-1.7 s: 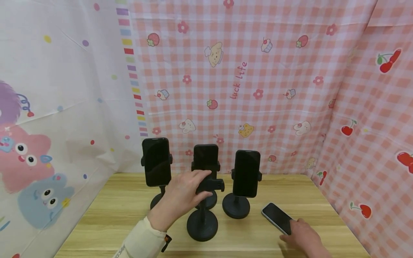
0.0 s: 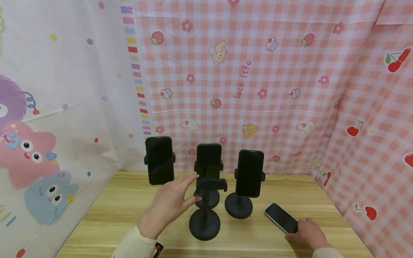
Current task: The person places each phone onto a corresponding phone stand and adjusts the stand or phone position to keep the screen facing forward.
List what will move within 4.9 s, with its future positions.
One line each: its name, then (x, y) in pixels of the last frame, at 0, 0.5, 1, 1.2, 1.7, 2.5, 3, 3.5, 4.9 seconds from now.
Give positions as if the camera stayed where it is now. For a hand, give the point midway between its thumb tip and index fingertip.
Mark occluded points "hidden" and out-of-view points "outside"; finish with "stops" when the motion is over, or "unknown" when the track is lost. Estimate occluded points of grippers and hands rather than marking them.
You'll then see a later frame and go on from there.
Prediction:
phone with light blue case: (283, 220) (283, 220) (283, 221) (283, 222) (285, 225) (284, 226) (282, 226) (282, 221) (286, 195)
right hand: (288, 228) (286, 227) (285, 227) (285, 229) (284, 233) (282, 236) (281, 237) (279, 233) (280, 203)

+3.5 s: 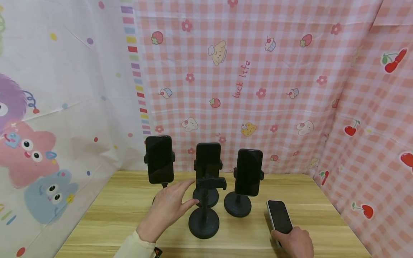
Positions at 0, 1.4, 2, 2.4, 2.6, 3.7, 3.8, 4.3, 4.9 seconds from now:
phone with light blue case: (280, 219) (284, 194) (275, 190) (265, 188) (256, 185) (218, 181) stops
left hand: (197, 188) (198, 186) (200, 183) (202, 186) (204, 188) (208, 182) stops
right hand: (277, 231) (279, 202) (271, 199) (260, 196) (252, 194) (218, 189) stops

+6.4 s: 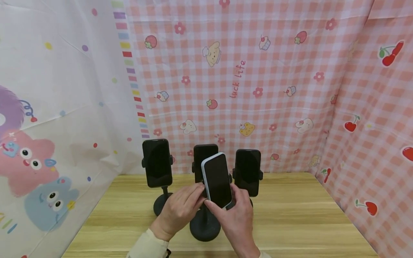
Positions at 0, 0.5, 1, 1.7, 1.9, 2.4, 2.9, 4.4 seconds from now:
phone with light blue case: (217, 181) (216, 182) (217, 181) (212, 184) (209, 184) (203, 185) stops
left hand: (204, 189) (203, 189) (210, 187) (203, 184) (201, 184) (195, 185) (196, 183) (196, 180)
right hand: (216, 189) (216, 190) (216, 189) (216, 179) (215, 179) (210, 183) (209, 182) (210, 179)

